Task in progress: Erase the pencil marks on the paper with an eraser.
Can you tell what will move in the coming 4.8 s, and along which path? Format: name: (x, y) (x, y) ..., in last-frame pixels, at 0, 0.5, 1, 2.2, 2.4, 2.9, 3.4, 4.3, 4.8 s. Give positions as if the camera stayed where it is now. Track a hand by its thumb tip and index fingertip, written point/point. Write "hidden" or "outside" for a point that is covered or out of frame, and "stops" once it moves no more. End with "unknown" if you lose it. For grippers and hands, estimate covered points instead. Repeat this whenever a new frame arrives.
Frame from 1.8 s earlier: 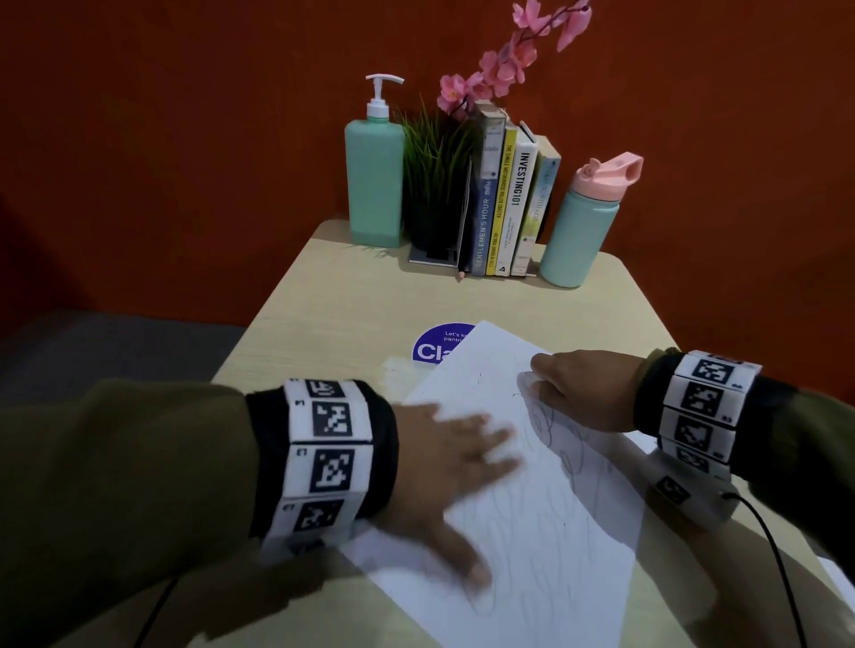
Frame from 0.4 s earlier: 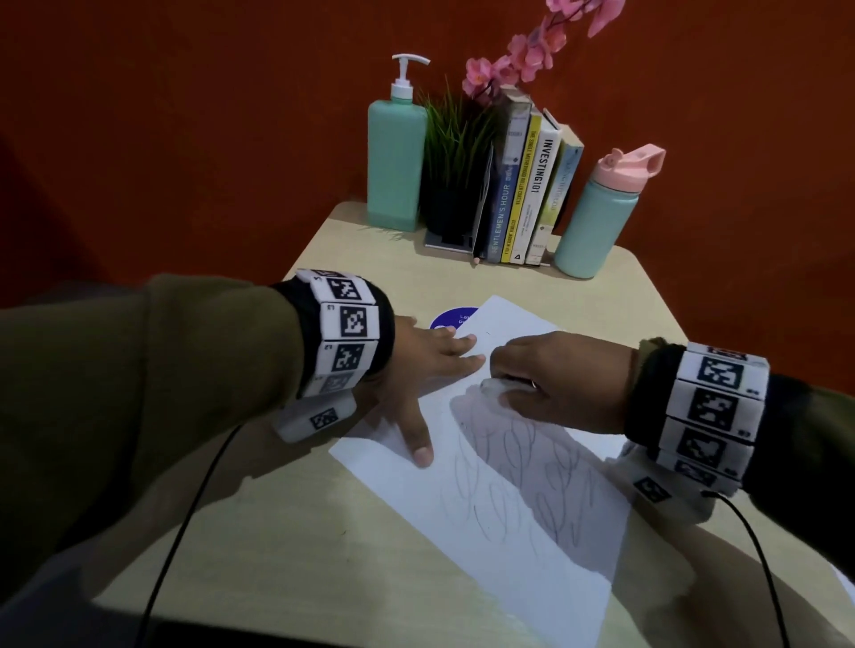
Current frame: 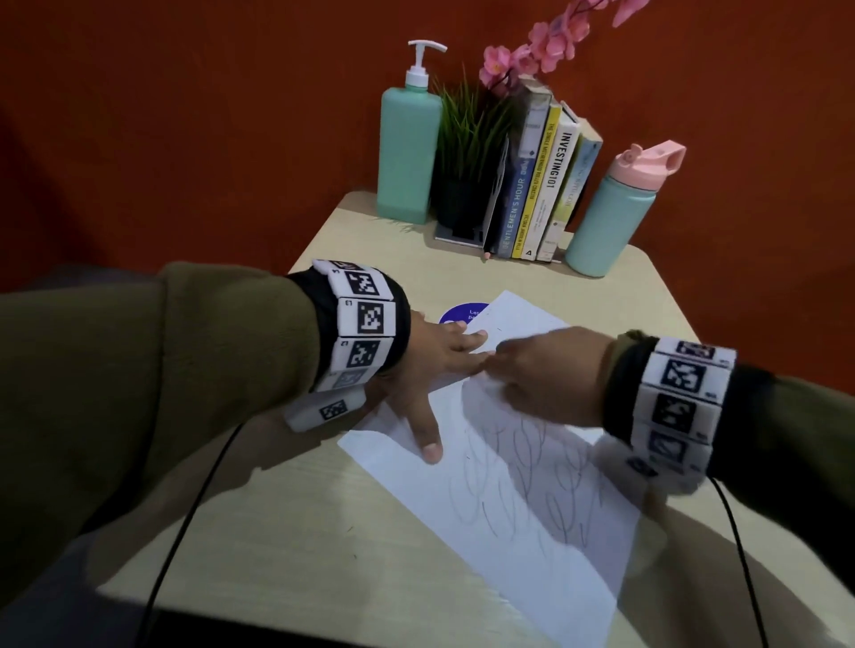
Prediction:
small white eraser: (493, 403) (463, 426) (511, 380) (494, 446) (511, 409) (486, 485) hidden hidden (477, 448)
right hand: (497, 383)/(481, 377) (480, 419)/(466, 417) (517, 386)/(518, 387) (506, 446)/(506, 441) (518, 413)/(518, 407) (493, 481)/(484, 473) (505, 418)/(504, 408) (495, 438)/(483, 424) (487, 453)/(494, 447)

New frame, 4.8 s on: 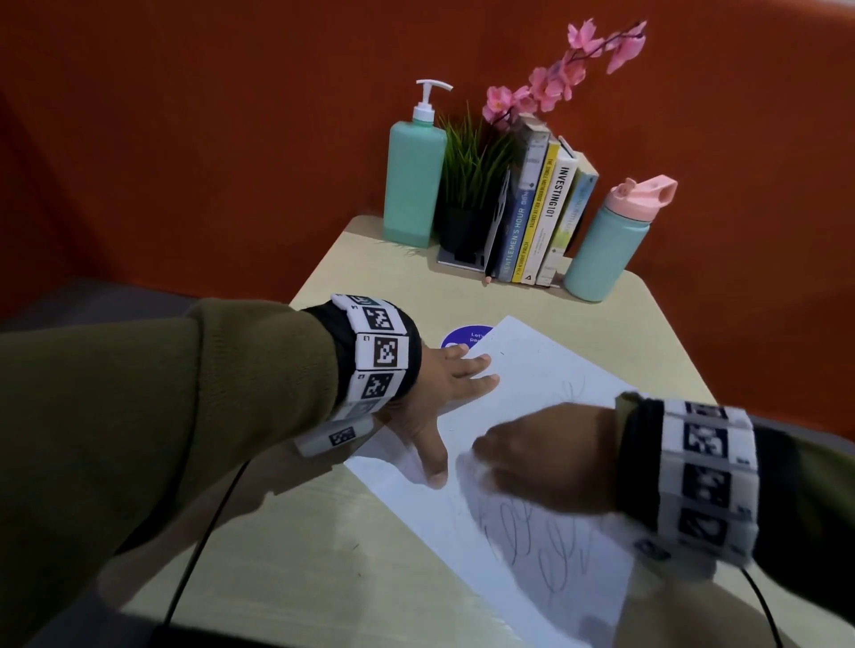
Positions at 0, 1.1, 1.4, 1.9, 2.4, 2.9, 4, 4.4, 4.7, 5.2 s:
white paper sheet with pencil scribbles: (512, 472) (519, 444) stops
small white eraser: (478, 469) (506, 441) (513, 433) (493, 508) (508, 464) (473, 498) (493, 458) (501, 431) (505, 449) hidden
left hand: (440, 474)/(494, 369) (441, 484)/(498, 385) stops
right hand: (488, 474)/(495, 468) (515, 434)/(514, 427) (519, 444)/(520, 440) (508, 515)/(501, 508) (508, 470)/(510, 464) (483, 503)/(476, 493) (490, 459)/(521, 459) (496, 430)/(521, 434) (504, 439)/(531, 444) (534, 406)/(556, 413)

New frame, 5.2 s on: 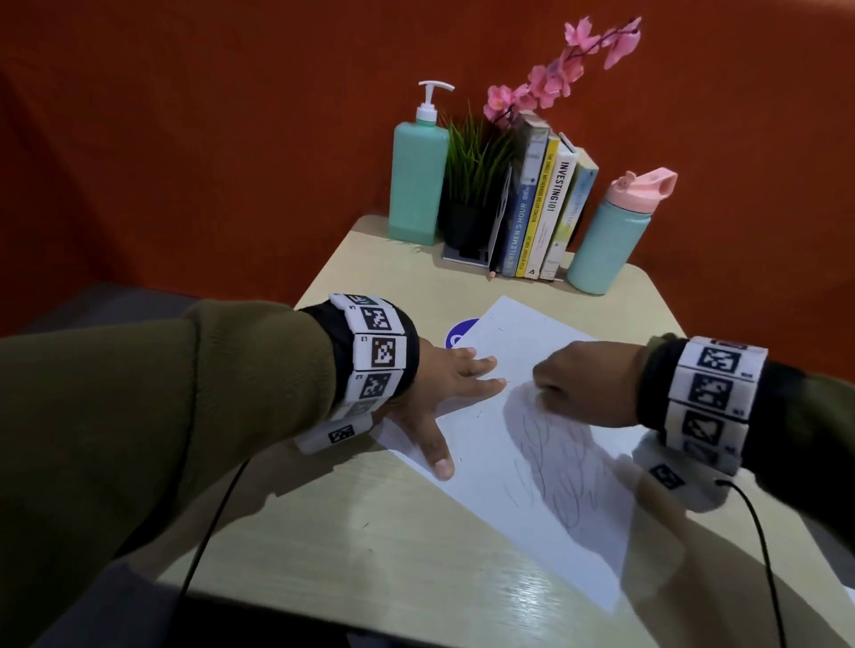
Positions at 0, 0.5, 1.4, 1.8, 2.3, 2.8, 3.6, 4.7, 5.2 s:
white paper sheet with pencil scribbles: (521, 430) (532, 427) (534, 427) (534, 420) stops
small white eraser: hidden hidden hidden (528, 405) (497, 450) (493, 450) (503, 463) (530, 415) (504, 469)
left hand: (446, 469)/(503, 374) (519, 610)/(586, 503) (493, 515)/(504, 399) (470, 480)/(506, 371) (469, 472)/(510, 384) (469, 471)/(511, 386) (467, 467)/(517, 383) stops
right hand: (538, 393)/(559, 400) (567, 389)/(576, 388) (564, 388)/(575, 389) (531, 411)/(522, 404) (494, 450)/(472, 451) (489, 440)/(464, 437) (504, 465)/(488, 473) (524, 428)/(505, 421) (509, 465)/(492, 471)

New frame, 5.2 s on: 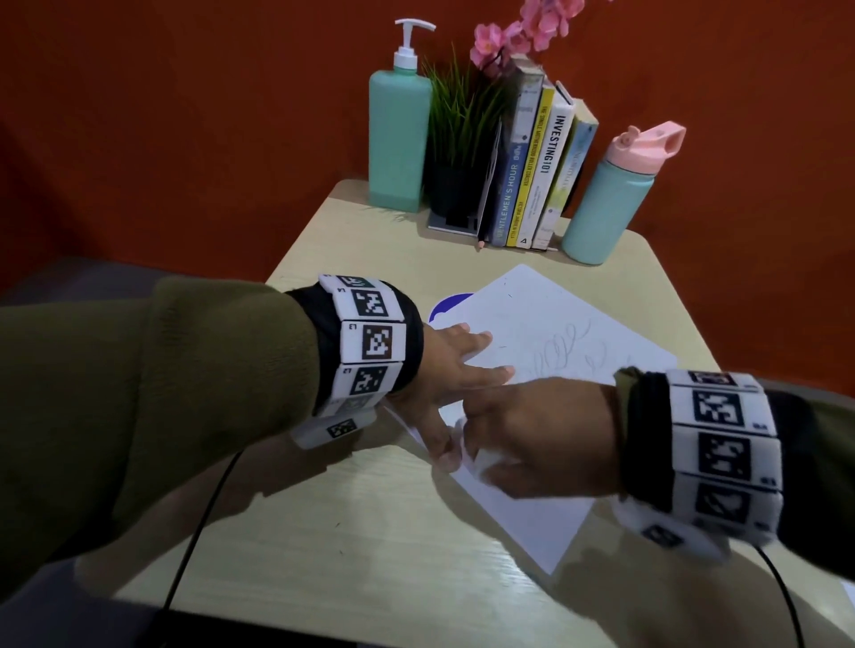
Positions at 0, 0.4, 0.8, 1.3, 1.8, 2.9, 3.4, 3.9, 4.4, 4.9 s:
white paper sheet with pencil scribbles: (522, 399) (521, 400) (520, 398) (520, 399) (521, 399) (509, 424) stops
small white eraser: (486, 461) (488, 448) (512, 422) (518, 424) (507, 436) hidden hidden hidden hidden hidden
left hand: (452, 461)/(510, 365) (451, 462)/(511, 365) (451, 462)/(513, 362) (451, 461)/(513, 360) (448, 464)/(511, 364) (454, 464)/(503, 346) (457, 462)/(505, 344) (456, 463)/(505, 344) (456, 463)/(513, 352) (457, 464)/(514, 352)
right hand: (491, 458)/(474, 463) (498, 444)/(486, 452) (521, 431)/(511, 429) (514, 426)/(506, 420) (502, 438)/(498, 434) (505, 392)/(523, 388) (518, 381)/(545, 383) (505, 437)/(524, 427) (505, 440)/(524, 439) (516, 420)/(534, 414)

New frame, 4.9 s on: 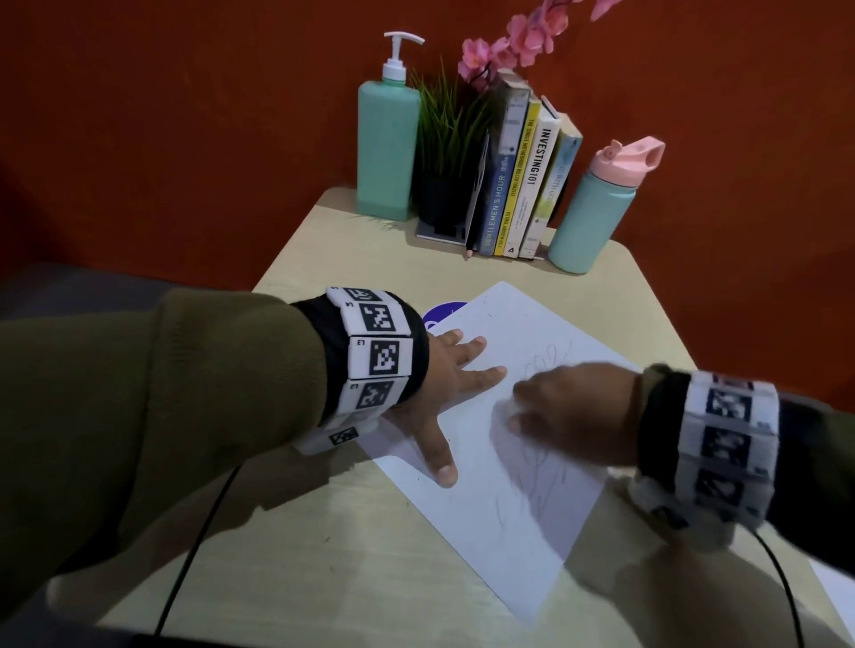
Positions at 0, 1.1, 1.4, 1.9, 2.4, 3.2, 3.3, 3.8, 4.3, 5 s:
white paper sheet with pencil scribbles: (502, 432) (503, 433) (503, 433) (499, 438) (456, 457) stops
small white eraser: hidden hidden hidden hidden (517, 407) (513, 417) (531, 372) (521, 366) (492, 398) (475, 403)
left hand: (448, 474)/(503, 361) (448, 474)/(504, 360) (449, 473)/(505, 360) (447, 482)/(498, 363) (454, 450)/(501, 340) (451, 452)/(497, 343) (452, 452)/(497, 341) (451, 453)/(494, 341) stops
right hand: (507, 428)/(523, 422) (485, 446)/(495, 440) (495, 407)/(496, 399) (550, 381)/(575, 384) (522, 414)/(523, 402) (518, 424)/(530, 423) (540, 377)/(552, 375) (531, 367)/(553, 372) (498, 402)/(520, 400) (482, 405)/(508, 408)

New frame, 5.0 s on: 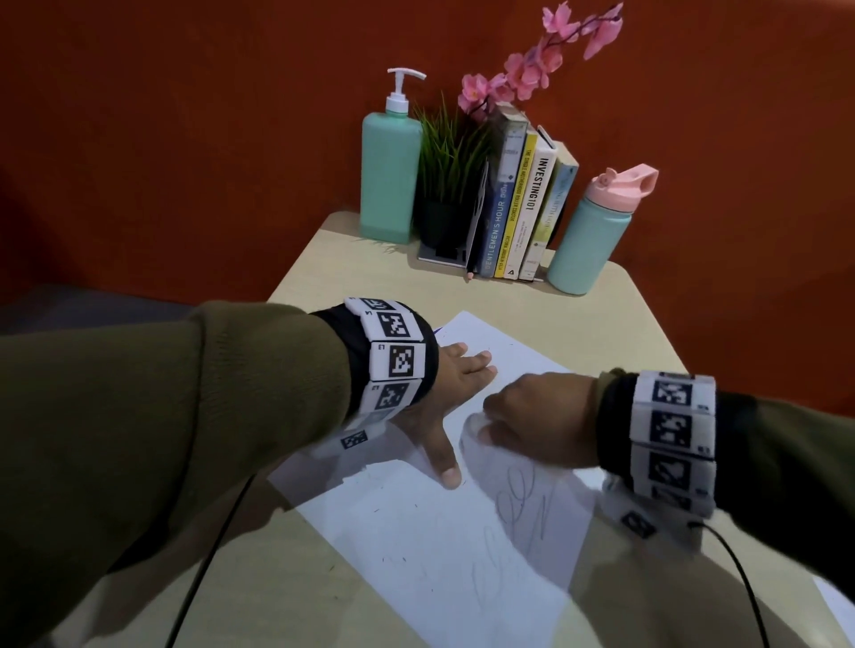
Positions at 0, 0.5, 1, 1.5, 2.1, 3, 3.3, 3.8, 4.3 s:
small white eraser: (478, 426) (518, 372) (512, 397) (527, 389) (514, 383) (527, 401) (493, 450) (502, 428) (559, 380)
right hand: (485, 428)/(511, 431) (520, 373)/(547, 380) (516, 394)/(544, 403) (530, 392)/(560, 400) (519, 379)/(547, 390) (527, 407)/(551, 409) (498, 456)/(512, 457) (507, 434)/(528, 433) (568, 379)/(596, 391)

